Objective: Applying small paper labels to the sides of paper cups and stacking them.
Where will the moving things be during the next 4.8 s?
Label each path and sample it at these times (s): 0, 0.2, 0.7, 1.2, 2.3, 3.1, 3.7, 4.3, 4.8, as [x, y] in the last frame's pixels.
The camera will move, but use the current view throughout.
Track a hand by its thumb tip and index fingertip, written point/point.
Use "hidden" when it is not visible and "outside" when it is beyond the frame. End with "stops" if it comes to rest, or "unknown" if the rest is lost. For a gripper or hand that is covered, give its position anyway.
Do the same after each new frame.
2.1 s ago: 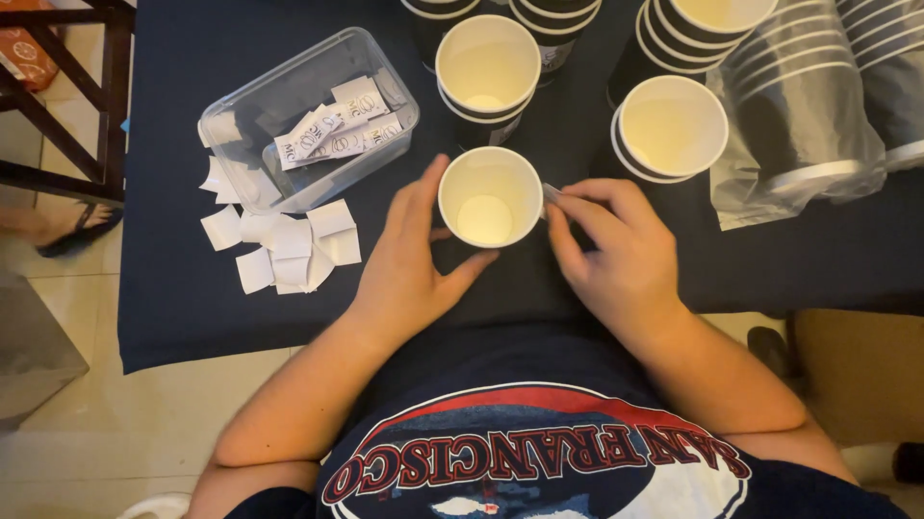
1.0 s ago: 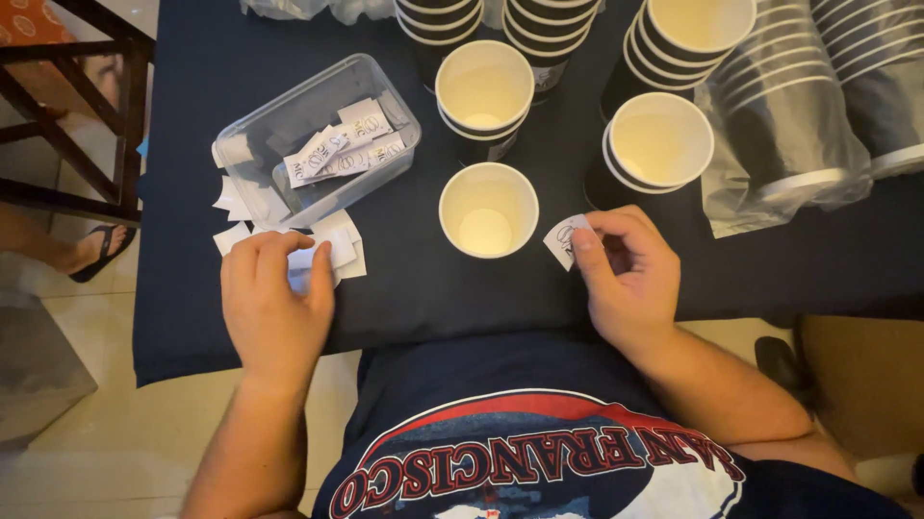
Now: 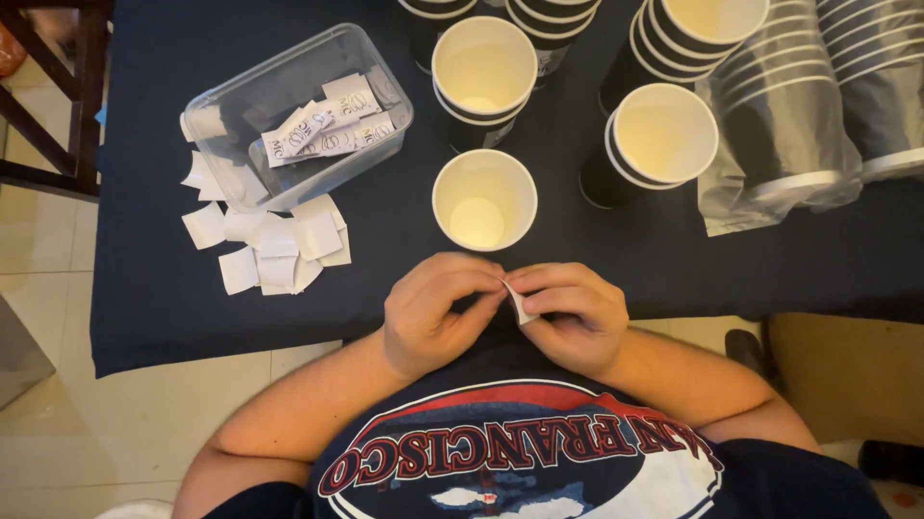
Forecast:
white MC logo label: [517, 301] [514, 306] [509, 312] [518, 315] [523, 347] [543, 316] stops
left hand: [506, 286]/[502, 281] [503, 287]/[499, 284] [498, 290]/[498, 290] [500, 300]/[505, 297] [498, 329]/[509, 328] [506, 318]/[507, 310] stops
right hand: [511, 312]/[523, 308] [511, 316]/[524, 314] [510, 318]/[519, 321] [513, 322]/[519, 317] [528, 356]/[525, 344] [518, 316]/[524, 302] [522, 327]/[528, 313] stops

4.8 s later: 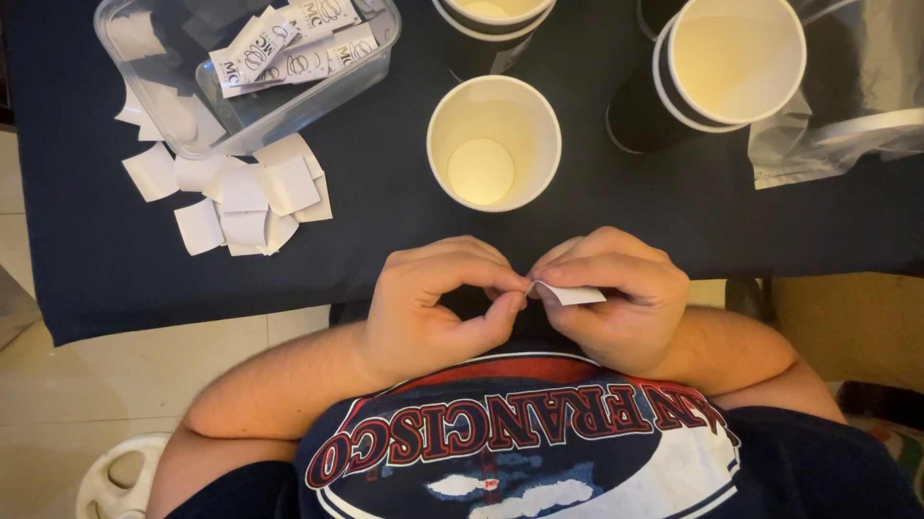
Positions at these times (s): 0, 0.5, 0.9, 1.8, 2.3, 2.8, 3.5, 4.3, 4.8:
white MC logo label: [570, 294] [571, 297] [569, 286] [564, 291] [533, 273] [522, 268] [511, 265] [539, 268] [528, 274]
left hand: [524, 291]/[527, 288] [524, 289]/[526, 290] [524, 292]/[529, 290] [520, 297]/[520, 295] [515, 291]/[508, 291] [509, 291]/[508, 290] [507, 287]/[513, 291] [520, 298]/[523, 299] [517, 297]/[517, 301]
right hand: [534, 292]/[545, 277] [532, 294]/[544, 280] [533, 289]/[540, 273] [529, 292]/[537, 277] [516, 281]/[529, 257] [514, 315]/[522, 280] [522, 286]/[521, 278] [532, 301]/[536, 294] [530, 304]/[531, 293]

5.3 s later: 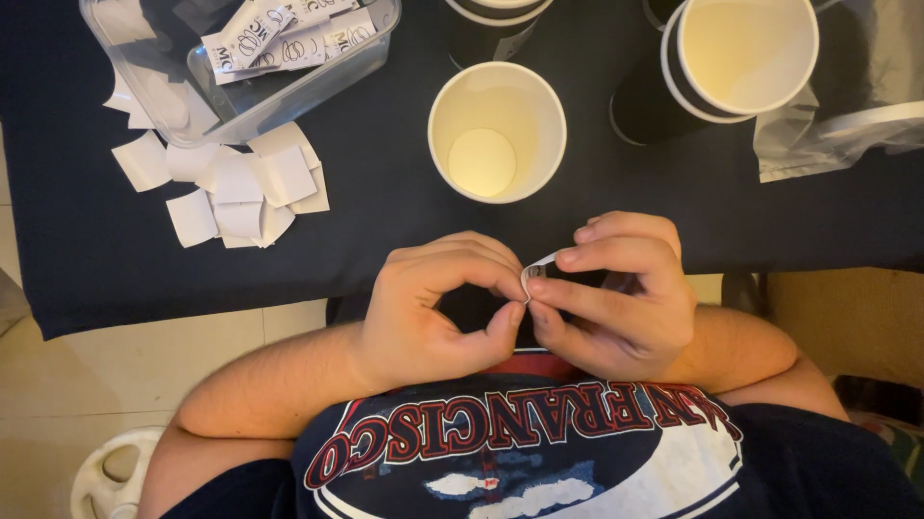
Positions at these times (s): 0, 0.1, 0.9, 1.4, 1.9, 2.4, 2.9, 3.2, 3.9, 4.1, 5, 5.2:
left hand: [523, 301]/[526, 298] [522, 299]/[525, 300] [527, 300]/[530, 302] [526, 296]/[527, 300] [525, 302]/[520, 297] [517, 294]/[515, 291] [513, 286]/[508, 286] [516, 288]/[510, 285] [508, 280]/[503, 284] [507, 281]/[498, 284] [514, 291]/[509, 291] [509, 293]/[507, 296]
right hand: [534, 298]/[537, 287] [534, 300]/[538, 289] [543, 300]/[539, 290] [535, 297]/[536, 285] [538, 299]/[533, 289] [533, 292]/[527, 294] [535, 285]/[527, 286] [529, 283]/[523, 281] [520, 283]/[515, 280] [521, 289]/[514, 278] [533, 282]/[527, 276] [543, 276]/[538, 273]

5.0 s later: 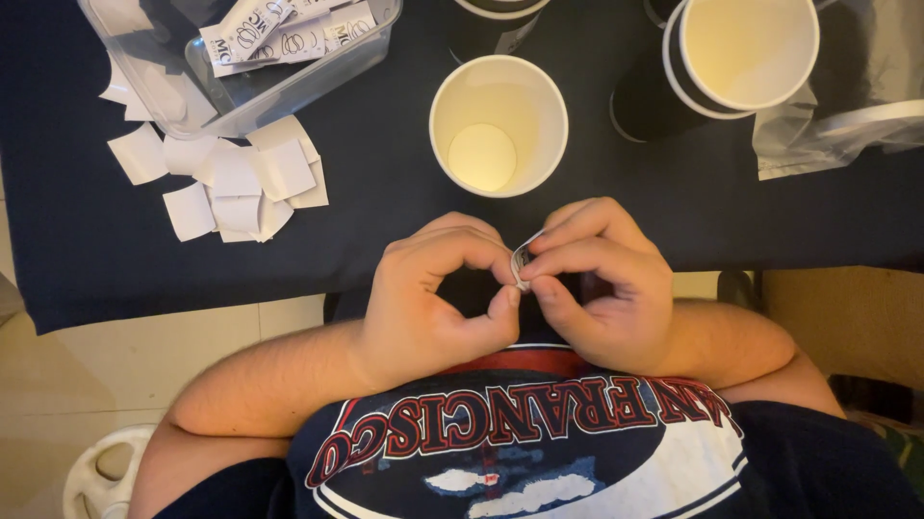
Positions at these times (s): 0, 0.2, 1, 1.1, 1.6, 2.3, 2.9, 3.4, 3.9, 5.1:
black paper cup: [498, 127] [498, 127] [498, 127] [498, 127] [506, 127] [492, 218] [508, 193] [504, 190] [496, 185] [525, 221]
white MC logo label: [521, 262] [520, 267] [664, 224] [651, 227] [636, 246] [596, 315] [541, 253] [534, 247] [528, 246] [544, 267]
left hand: [516, 283]/[511, 283] [511, 285]/[509, 288] [435, 235]/[438, 227] [413, 224]/[430, 205] [518, 200]/[472, 103] [478, 263]/[497, 129] [483, 215]/[479, 110] [490, 225]/[465, 108] [495, 237]/[440, 108] [480, 256]/[488, 129]
right hand: [535, 274]/[529, 269] [545, 268]/[540, 266] [704, 212]/[709, 218] [692, 212]/[699, 219] [649, 236]/[667, 209] [604, 308]/[635, 232] [540, 254]/[602, 151] [532, 241]/[589, 146] [528, 243]/[585, 163] [511, 274]/[620, 207]

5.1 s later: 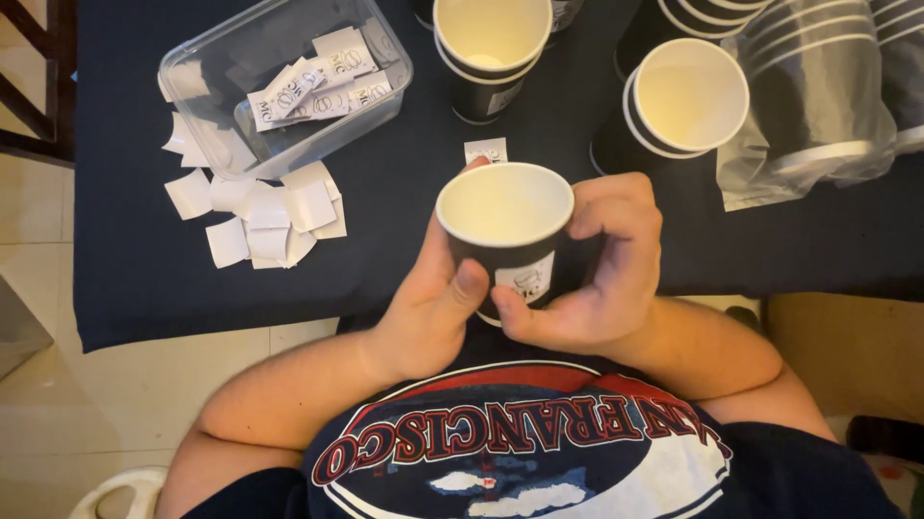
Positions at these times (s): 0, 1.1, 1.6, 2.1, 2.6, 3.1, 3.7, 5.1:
black paper cup: [507, 241] [502, 271] outside outside [497, 3] stops
black paper cup: [631, 143] [631, 143] [631, 143] [639, 139] [618, 159] [607, 161] [526, 287] [500, 324]
black paper cup: [687, 99] [687, 99] [687, 99] [685, 97] [692, 132] [688, 147] [591, 275] [610, 323]
white MC logo label: [524, 280] [489, 305] outside outside hidden hidden hidden hidden
left hand: [469, 267]/[478, 171] [424, 265]/[493, 185] [433, 3]/outside outside [515, 120]/[486, 25] [399, 262]/[428, 242] [555, 343]/[551, 217] [488, 382]/[498, 286]
right hand: [498, 287]/[583, 228] [592, 271]/[621, 271] [681, 152]/[813, 57] [640, 139]/[751, 47] [654, 176]/[767, 70] [654, 197]/[762, 80] [580, 348]/[608, 178] [627, 376]/[636, 295]

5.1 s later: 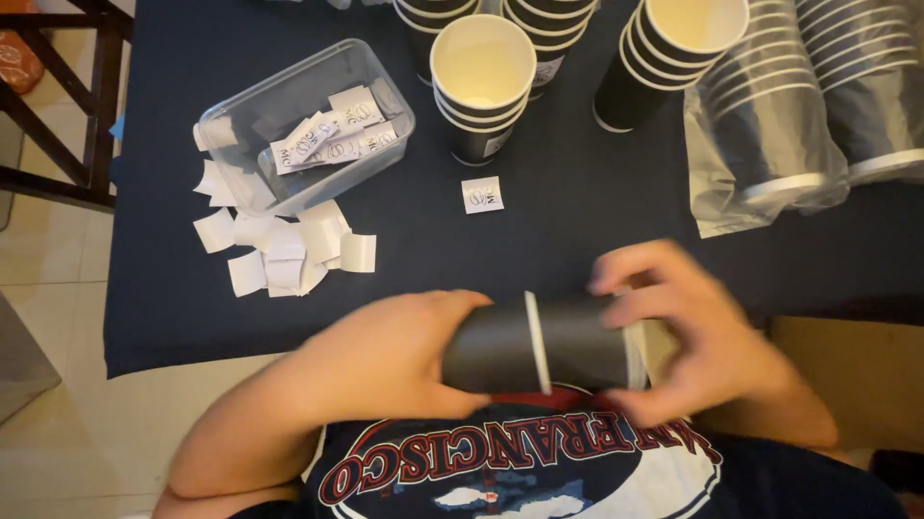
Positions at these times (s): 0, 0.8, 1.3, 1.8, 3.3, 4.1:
black paper cup: [494, 347] [429, 194] [453, 192] [491, 182] stops
black paper cup: [592, 343] [662, 145] stops
white MC logo label: [482, 195] [482, 195] [497, 218] [529, 278] [514, 304] [516, 304]
left hand: [483, 401]/[492, 313] [457, 236]/[399, 160] [473, 239]/[415, 158] [493, 282]/[465, 267] [497, 283]/[497, 289] [499, 283]/[497, 290]
right hand: [611, 394]/[613, 317] [563, 209]/[573, 173] [516, 232]/[507, 218] [523, 280]/[526, 275] [508, 303]/[501, 296] [511, 305]/[501, 295]

